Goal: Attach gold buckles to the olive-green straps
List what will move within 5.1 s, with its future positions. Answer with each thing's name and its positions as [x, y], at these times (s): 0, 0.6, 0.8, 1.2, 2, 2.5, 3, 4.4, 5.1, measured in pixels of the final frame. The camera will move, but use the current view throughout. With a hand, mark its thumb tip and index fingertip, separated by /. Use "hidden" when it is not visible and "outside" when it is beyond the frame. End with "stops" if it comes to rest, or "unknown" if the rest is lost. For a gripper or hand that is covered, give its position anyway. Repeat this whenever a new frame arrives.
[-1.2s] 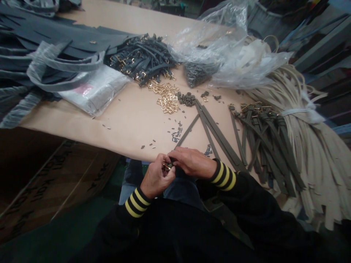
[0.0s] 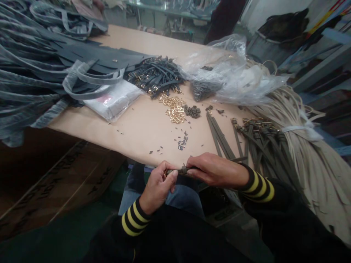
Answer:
olive-green strap: [189, 169] [186, 180] [188, 181] [190, 183] [199, 173] [221, 147] hidden [243, 141] [243, 141]
olive-green strap: [225, 143] [225, 143] [225, 143] [225, 143] [225, 143] [233, 141] [244, 138] [203, 184] [177, 189]
gold buckle: [167, 172] [170, 182] hidden hidden hidden hidden hidden hidden hidden
left hand: [178, 171]/[175, 174] [182, 181]/[179, 185] [185, 180]/[179, 186] [186, 183]/[183, 192] [194, 168]/[193, 166] [186, 146]/[187, 143] [186, 146]/[187, 142] [172, 183]/[169, 185] [176, 180]/[170, 193]
right hand: [190, 172]/[192, 175] [189, 182]/[196, 188] [191, 184]/[197, 190] [193, 186]/[196, 192] [197, 177]/[197, 184] [224, 128]/[224, 129] [240, 112]/[237, 115] [207, 184]/[207, 189] [179, 197]/[179, 198]

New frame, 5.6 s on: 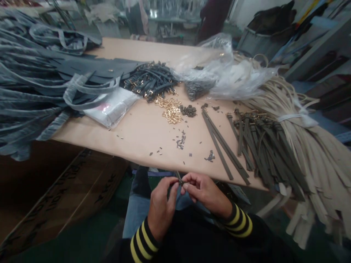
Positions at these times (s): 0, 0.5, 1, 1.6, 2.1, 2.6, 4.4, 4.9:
olive-green strap: [180, 180] [189, 197] [183, 182] [187, 174] [192, 171] [195, 156] hidden hidden
left hand: [178, 185]/[180, 183] [184, 201]/[190, 208] [175, 180]/[175, 188] [181, 164]/[184, 173] [183, 166]/[183, 165] [189, 151]/[188, 152] unknown
right hand: [182, 187]/[182, 188] [195, 202]/[194, 208] [189, 185]/[189, 186] [189, 177]/[190, 183] [196, 177]/[193, 178] [195, 157]/[198, 164] unknown

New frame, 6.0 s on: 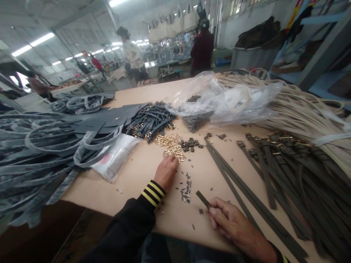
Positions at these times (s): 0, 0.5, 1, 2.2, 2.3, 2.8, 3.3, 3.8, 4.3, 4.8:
olive-green strap: [207, 204] [209, 204] [207, 205] [217, 236] [216, 237] [221, 243] [223, 242] [225, 248] [224, 259] [216, 254]
gold buckle: hidden hidden [173, 157] [204, 241] [204, 247] [206, 261] outside [207, 260] outside outside
left hand: [177, 163]/[179, 165] [175, 162]/[176, 165] [172, 161]/[175, 162] [206, 238]/[206, 243] [207, 246]/[206, 251] outside/[202, 262] outside outside/[203, 262] outside/[210, 261] outside
right hand: [206, 207]/[212, 219] [209, 209]/[212, 217] [207, 209]/[212, 219] [205, 244]/[214, 254] [205, 247]/[215, 258] [209, 254]/[213, 259] [208, 252]/outside [213, 260]/outside outside [219, 259]/[216, 260]

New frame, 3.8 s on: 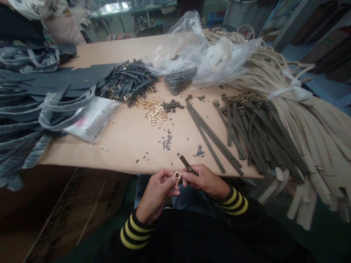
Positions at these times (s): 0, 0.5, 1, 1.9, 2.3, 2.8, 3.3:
olive-green strap: [190, 169] [190, 176] [184, 174] [179, 192] [177, 189] [174, 186] [174, 184]
gold buckle: [178, 177] [178, 182] [180, 189] [186, 196] [183, 193] [183, 190] [182, 189]
left hand: [180, 177]/[175, 179] [183, 181]/[180, 180] [179, 184]/[179, 189] [186, 192]/[186, 198] [181, 190]/[180, 191] [178, 185]/[177, 188] [179, 185]/[176, 186]
right hand: [181, 175]/[184, 185] [181, 184]/[184, 187] [186, 175]/[184, 178] [187, 196]/[184, 196] [186, 193]/[180, 194] [186, 191]/[179, 190] [182, 189]/[182, 187]

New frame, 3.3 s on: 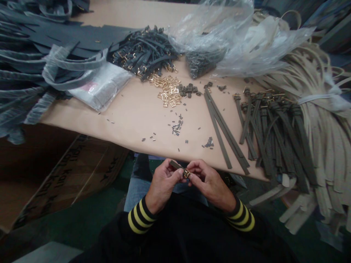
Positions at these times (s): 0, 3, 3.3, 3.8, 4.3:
olive-green strap: [179, 167] [172, 185] [178, 188] [177, 185] [179, 187]
gold buckle: [186, 174] [170, 186] [175, 189] [174, 186] [173, 186]
right hand: [187, 174]/[187, 172] [171, 186]/[170, 188] [177, 188]/[178, 190] [177, 187]/[177, 189] [176, 191]/[172, 189]

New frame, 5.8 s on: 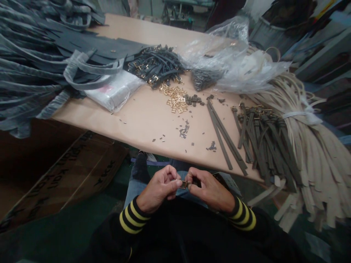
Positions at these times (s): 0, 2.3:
olive-green strap: [188, 183] [194, 137]
gold buckle: [184, 185] [186, 144]
right hand: [190, 187]/[191, 188] [190, 139]/[189, 138]

